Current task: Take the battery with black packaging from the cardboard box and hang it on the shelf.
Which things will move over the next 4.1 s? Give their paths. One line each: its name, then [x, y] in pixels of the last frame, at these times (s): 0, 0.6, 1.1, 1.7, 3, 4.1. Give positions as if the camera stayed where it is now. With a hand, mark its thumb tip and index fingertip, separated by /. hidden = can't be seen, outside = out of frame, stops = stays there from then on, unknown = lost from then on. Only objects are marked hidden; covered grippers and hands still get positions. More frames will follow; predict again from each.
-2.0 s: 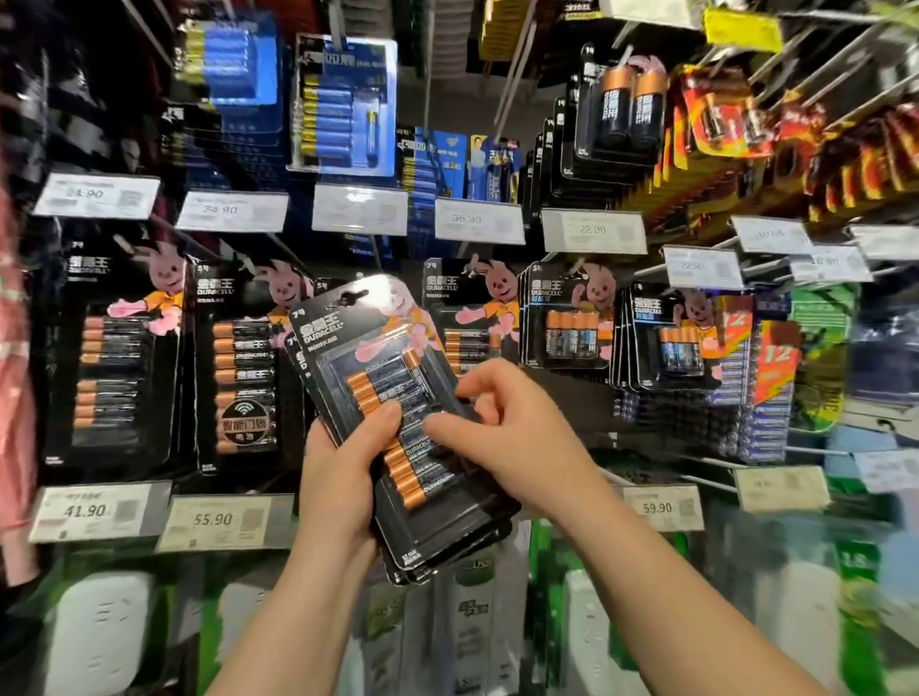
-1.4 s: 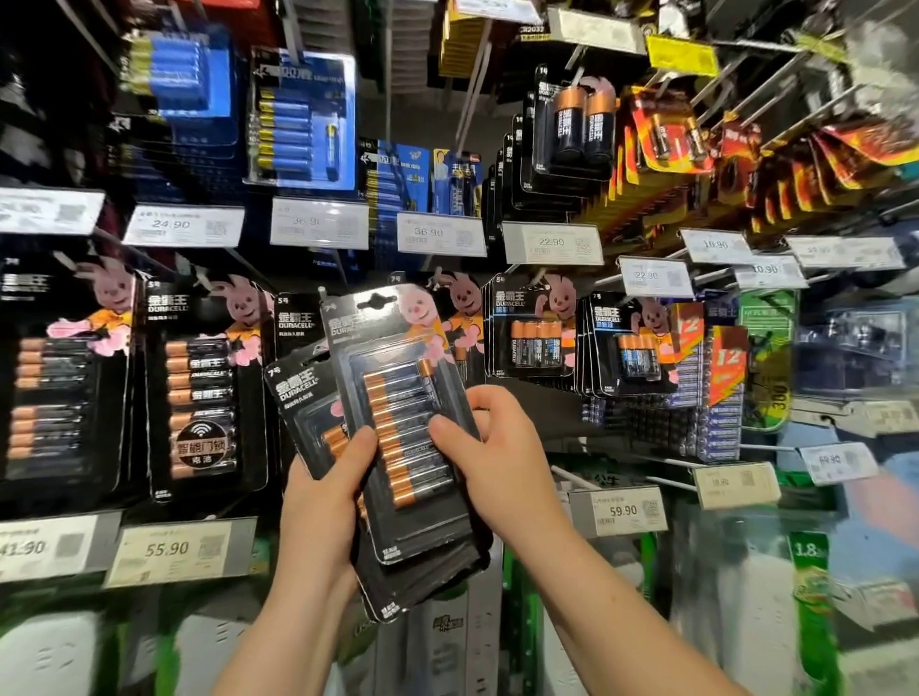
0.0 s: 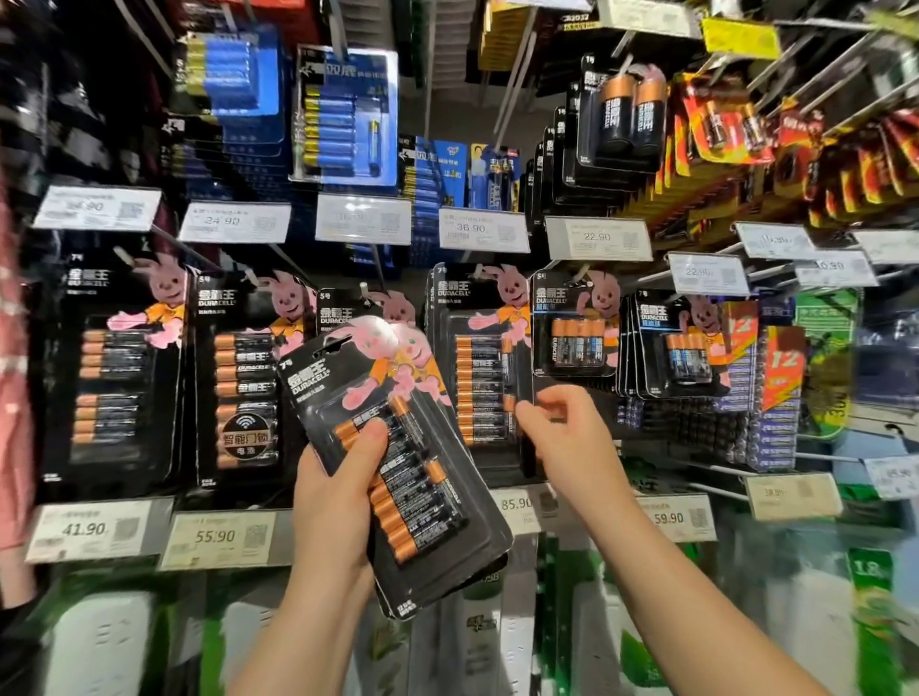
black Duracell battery pack: [482, 370] [478, 336] hidden hidden hidden hidden
black Duracell battery pack: [398, 466] [420, 448] [483, 387] [479, 372] [472, 288] hidden
black Duracell battery pack: hidden hidden [399, 471] [362, 469] [470, 431] [482, 374]
black Duracell battery pack: hidden hidden hidden hidden [386, 436] [363, 457]
left hand: [383, 426]/[374, 409] [429, 426]/[399, 408] [401, 440]/[374, 422] [354, 440]/[326, 424] [425, 434]/[410, 414] [348, 427]/[336, 411]
right hand: [515, 396]/[532, 390] [452, 456]/[468, 431] [502, 409]/[520, 400] [497, 391]/[511, 387] [483, 426]/[509, 421] [501, 371]/[525, 364]

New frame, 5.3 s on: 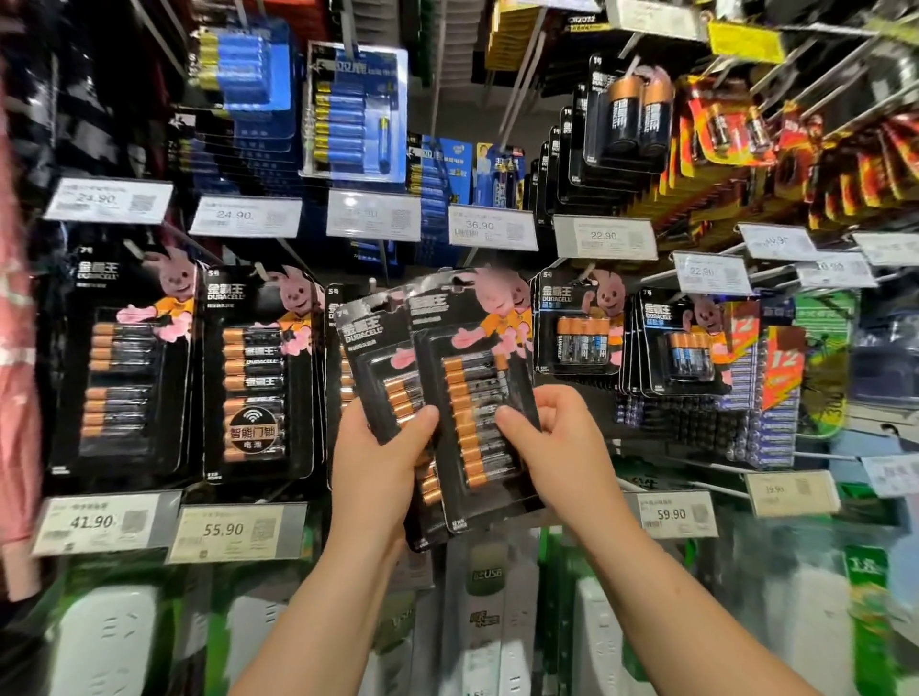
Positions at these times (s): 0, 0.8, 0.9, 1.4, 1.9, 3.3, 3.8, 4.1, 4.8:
black Duracell battery pack: [480, 402] [491, 374] [488, 374] [479, 368] [490, 337] hidden hidden hidden hidden
black Duracell battery pack: [391, 402] [358, 424] [353, 424] [370, 428] [406, 413] [489, 375] [534, 390] hidden hidden
left hand: [431, 407]/[416, 388] [361, 416]/[351, 401] [351, 416]/[339, 401] [365, 416]/[356, 400] [409, 409]/[404, 388] [446, 405]/[437, 386] [714, 592]/[718, 583] outside outside
right hand: [494, 407]/[514, 397] [512, 373]/[537, 358] [509, 370]/[536, 357] [491, 374]/[501, 391] [445, 439]/[463, 411] [507, 382]/[511, 391] [747, 576]/[749, 554] outside outside

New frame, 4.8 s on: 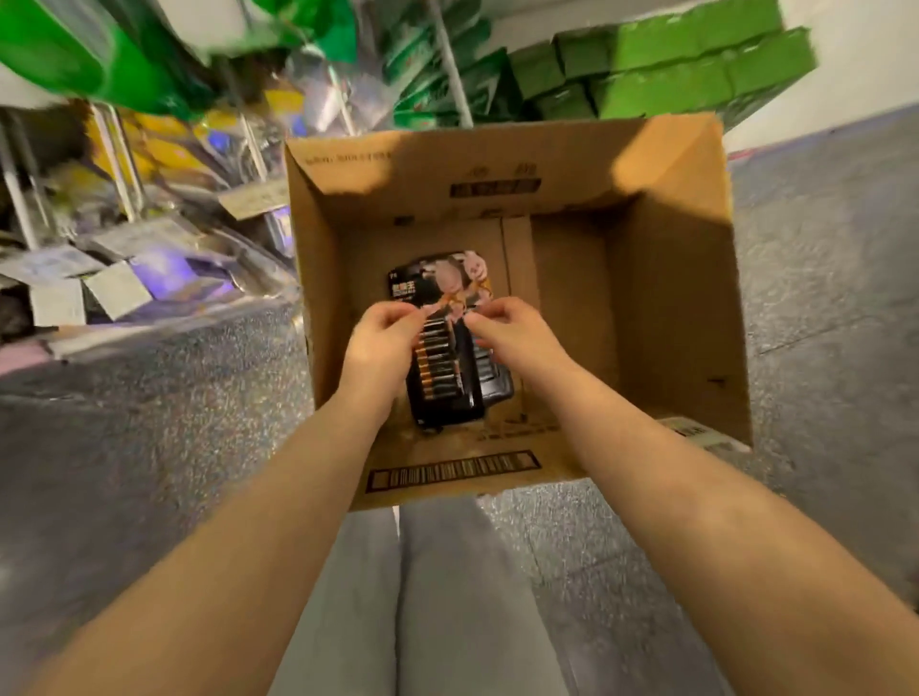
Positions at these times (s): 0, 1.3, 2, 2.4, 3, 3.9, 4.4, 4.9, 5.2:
black Duracell battery pack: [438, 344] [348, 348] [294, 355] [283, 359] [273, 479] [272, 480] [263, 496] hidden hidden
black Duracell battery pack: [490, 352] [463, 327] [455, 327] [381, 329] [298, 355] [300, 356] [295, 355] hidden hidden
black Duracell battery pack: hidden [410, 340] [410, 340] [410, 340] [410, 340] [444, 336] [509, 314] hidden hidden
left hand: [419, 306]/[419, 302] [348, 349]/[346, 323] [292, 357]/[287, 329] [268, 336]/[285, 333] [309, 374]/[292, 336] [312, 368]/[293, 334] [299, 357]/[281, 318] unknown
right hand: [464, 313]/[477, 310] [484, 294]/[501, 301] [460, 326]/[490, 312] [404, 326]/[413, 285] [429, 295]/[426, 307] [447, 341]/[462, 324] [515, 309]/[520, 286] unknown

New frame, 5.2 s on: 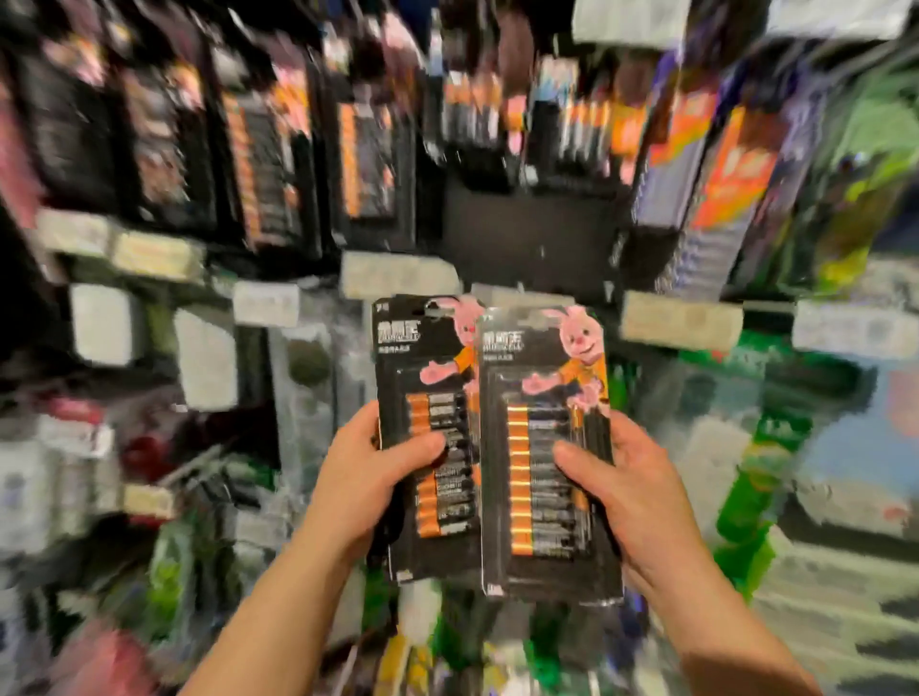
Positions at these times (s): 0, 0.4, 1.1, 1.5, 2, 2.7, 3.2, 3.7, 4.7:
black Duracell battery pack: hidden hidden hidden hidden hidden [252, 175] [238, 176] [273, 164] [376, 167]
black Duracell battery pack: [431, 438] [294, 208] [221, 184] [250, 175] [305, 162] [374, 140] [371, 155] [345, 137] hidden
black Duracell battery pack: [547, 452] [403, 221] [346, 141] [368, 155] [363, 70] hidden hidden hidden hidden
left hand: [451, 451]/[436, 411] [297, 198]/[291, 175] [215, 165]/[216, 144] [247, 159]/[243, 139] [301, 142]/[302, 127] [251, 151]/[251, 144] [237, 151]/[236, 144] [269, 137]/[271, 136] [248, 151]/[256, 147]
right hand: [544, 453]/[545, 420] [411, 201]/[415, 190] [363, 113]/[363, 115] [373, 124]/[393, 146] [314, 150]/[357, 134] [391, 127]/[401, 127] [389, 142]/[407, 137] [347, 152]/[365, 150] [371, 163]/[408, 179]

